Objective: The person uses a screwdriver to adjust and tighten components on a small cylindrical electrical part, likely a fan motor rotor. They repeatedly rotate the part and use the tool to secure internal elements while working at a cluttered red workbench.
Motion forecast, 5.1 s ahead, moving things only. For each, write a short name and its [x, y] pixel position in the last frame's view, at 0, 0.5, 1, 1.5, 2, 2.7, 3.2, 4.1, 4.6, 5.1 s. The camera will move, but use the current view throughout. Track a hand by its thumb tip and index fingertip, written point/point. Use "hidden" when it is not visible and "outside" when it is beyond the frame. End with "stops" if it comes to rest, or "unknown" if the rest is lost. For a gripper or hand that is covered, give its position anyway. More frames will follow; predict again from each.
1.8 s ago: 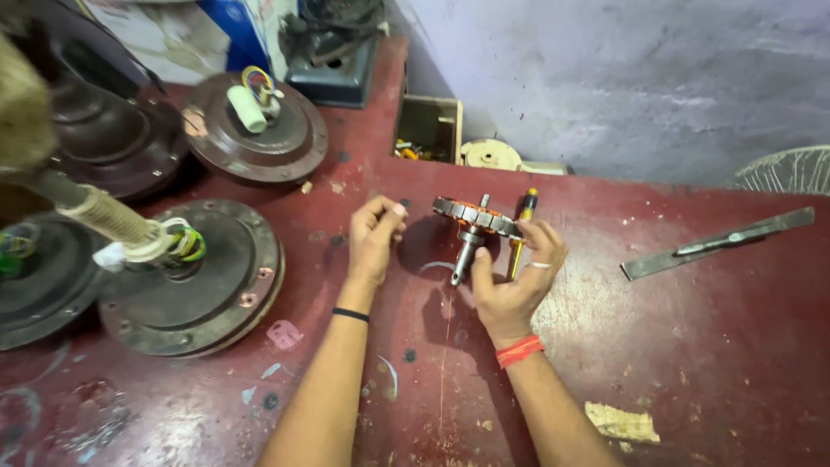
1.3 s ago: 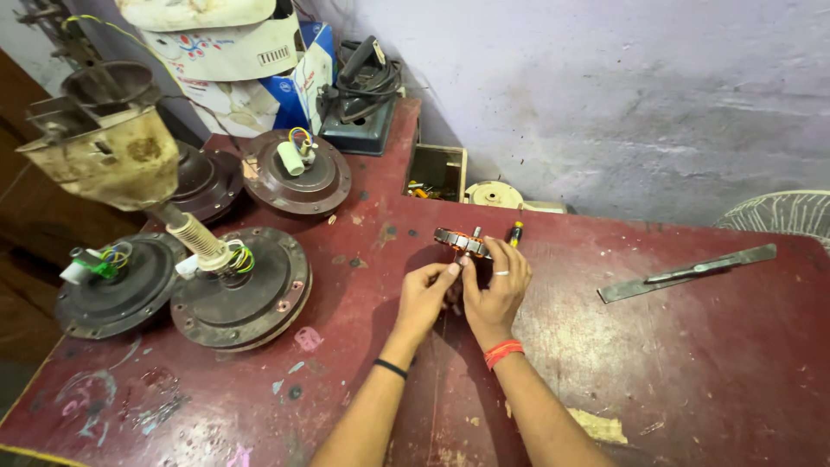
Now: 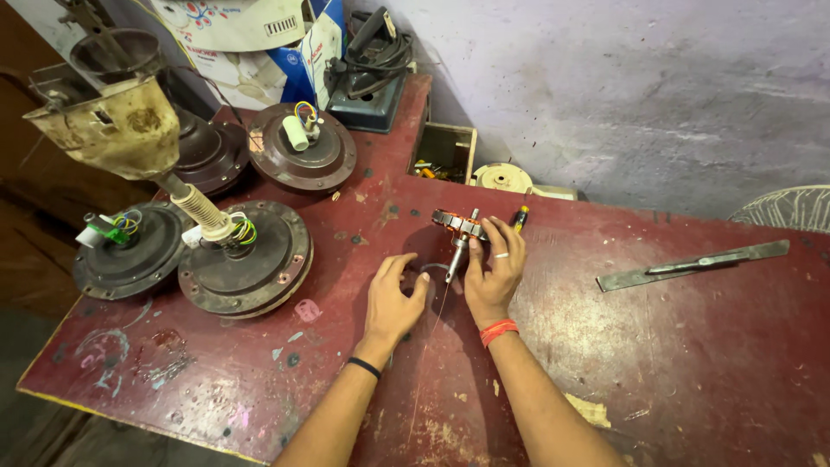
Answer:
copper-wound fan stator with shaft: [463, 230] [461, 232] [456, 229] [451, 228] [452, 229] [453, 229] [441, 226] [449, 227] stops
left hand: [424, 275]/[415, 254] [413, 270]/[408, 255] [410, 264]/[401, 242] [435, 234]/[438, 209] [433, 234]/[436, 208] [434, 239]/[436, 208] [431, 237]/[431, 205] [430, 236]/[436, 208] [431, 239]/[438, 208] [420, 232]/[424, 234]
right hand: [473, 239]/[484, 222] [476, 243]/[484, 225] [463, 264]/[475, 248] [420, 323]/[418, 314] [437, 429]/[421, 397] [605, 378]/[619, 351] [441, 236]/[440, 207] [456, 234]/[453, 214] [458, 234]/[460, 214] [460, 236]/[465, 218]

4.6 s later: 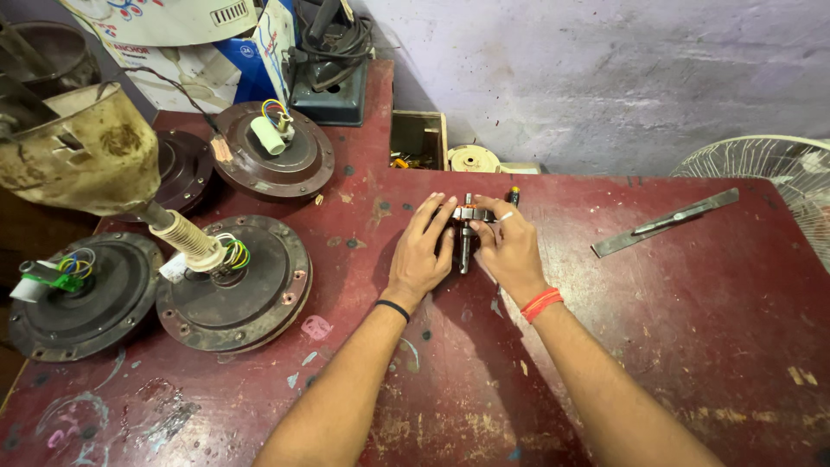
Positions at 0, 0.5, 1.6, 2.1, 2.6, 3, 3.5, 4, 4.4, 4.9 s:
left hand: [448, 232]/[453, 199] [437, 226]/[438, 227] [457, 254]/[457, 263] [450, 257]/[448, 265] [443, 231]/[443, 236] [459, 213]/[455, 220] [451, 221]/[449, 222] [459, 211]/[456, 217] [460, 214]/[457, 225] [458, 223]/[464, 239]
right hand: [477, 223]/[478, 202] [480, 224]/[484, 205] [465, 240]/[461, 227] [467, 240]/[464, 230] [468, 242]/[468, 232] [479, 240]/[475, 218] [477, 236]/[479, 208] [483, 232]/[486, 200] [479, 232]/[482, 201] [476, 231]/[478, 201]

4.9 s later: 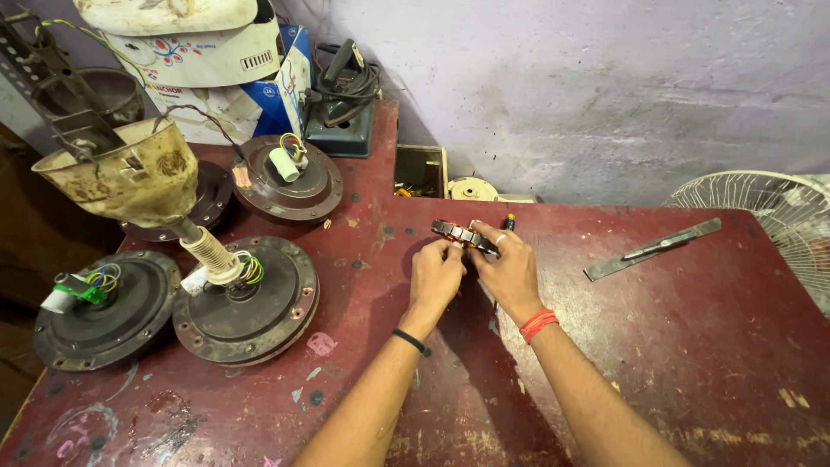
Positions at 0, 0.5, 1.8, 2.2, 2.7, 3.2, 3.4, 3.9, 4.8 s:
left hand: [457, 242]/[462, 257] [454, 250]/[459, 254] [433, 285]/[419, 267] [457, 242]/[463, 250] [403, 315]/[408, 320] [395, 340]/[386, 331] [434, 274]/[420, 259] [447, 265]/[454, 270] [428, 335]/[425, 332]

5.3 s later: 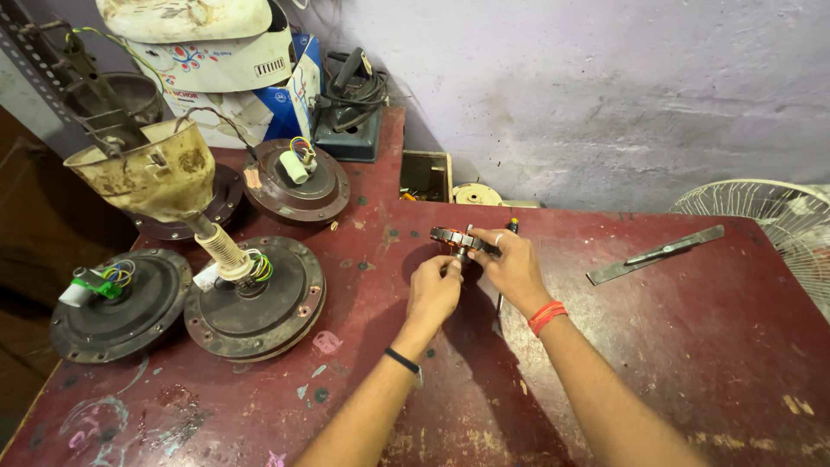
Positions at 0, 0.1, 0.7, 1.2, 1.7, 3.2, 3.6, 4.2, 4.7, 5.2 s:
left hand: [457, 262]/[457, 263] [456, 264]/[458, 264] [453, 287]/[453, 286] [444, 257]/[447, 260] [465, 243]/[464, 250] [453, 242]/[458, 254] [453, 251]/[455, 254] [445, 270]/[447, 271] [416, 317]/[418, 315] [443, 271]/[434, 264]
right hand: [474, 255]/[474, 229] [473, 255]/[471, 230] [469, 264]/[468, 253] [476, 259]/[476, 248] [479, 260]/[485, 240] [476, 251]/[477, 227] stops

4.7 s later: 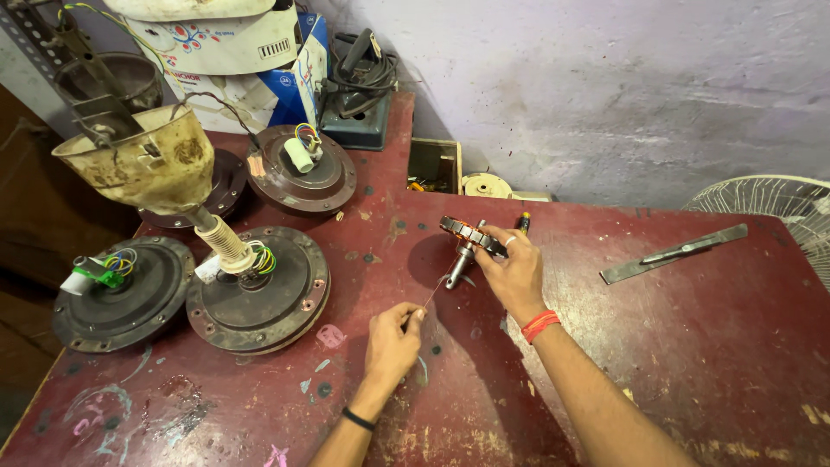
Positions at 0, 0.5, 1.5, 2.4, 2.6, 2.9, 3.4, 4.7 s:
yellow-handled screwdriver: [523, 224] [523, 224] [523, 224] [516, 254] [511, 254] [514, 245] [559, 161] [494, 153]
left hand: [419, 312]/[421, 310] [448, 266]/[438, 258] [440, 283]/[443, 286] [451, 246]/[447, 220] [447, 242]/[444, 221] [452, 240]/[448, 219] [475, 240]/[474, 223] [465, 239]/[469, 224]
right hand: [479, 247]/[484, 227] [477, 247]/[486, 223] [474, 247]/[482, 226] [501, 278]/[518, 270] [501, 278]/[513, 271] [512, 270]/[504, 270] [517, 200]/[526, 190] [479, 207]/[481, 203]

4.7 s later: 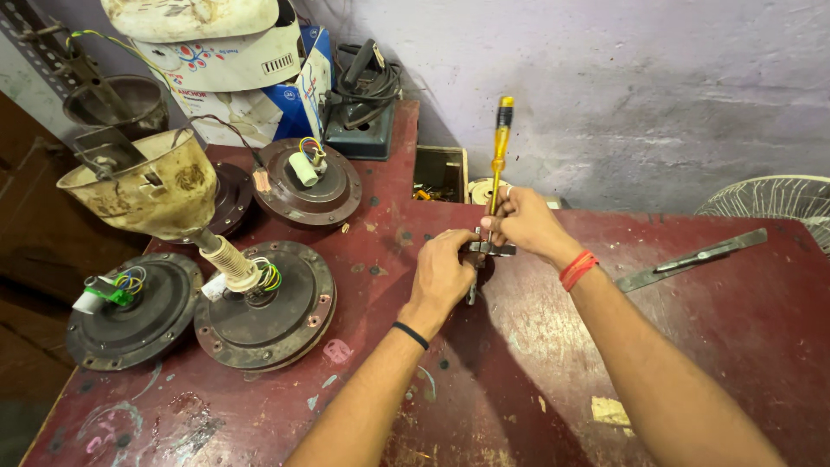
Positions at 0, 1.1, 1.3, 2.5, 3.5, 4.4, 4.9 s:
yellow-handled screwdriver: [498, 166] [583, 297] [576, 296] [527, 336] [530, 323] [547, 292] [528, 263]
left hand: [470, 255]/[474, 239] [490, 260]/[497, 238] [487, 263]/[495, 238] [474, 264]/[489, 235] [479, 266]/[492, 234] [468, 295]/[463, 236] [462, 272]/[467, 239]
right hand: [485, 220]/[487, 215] [511, 269]/[517, 267] [509, 267]/[515, 265] [492, 277]/[498, 276] [490, 263]/[494, 262] [544, 306]/[558, 312] [486, 277]/[490, 273]

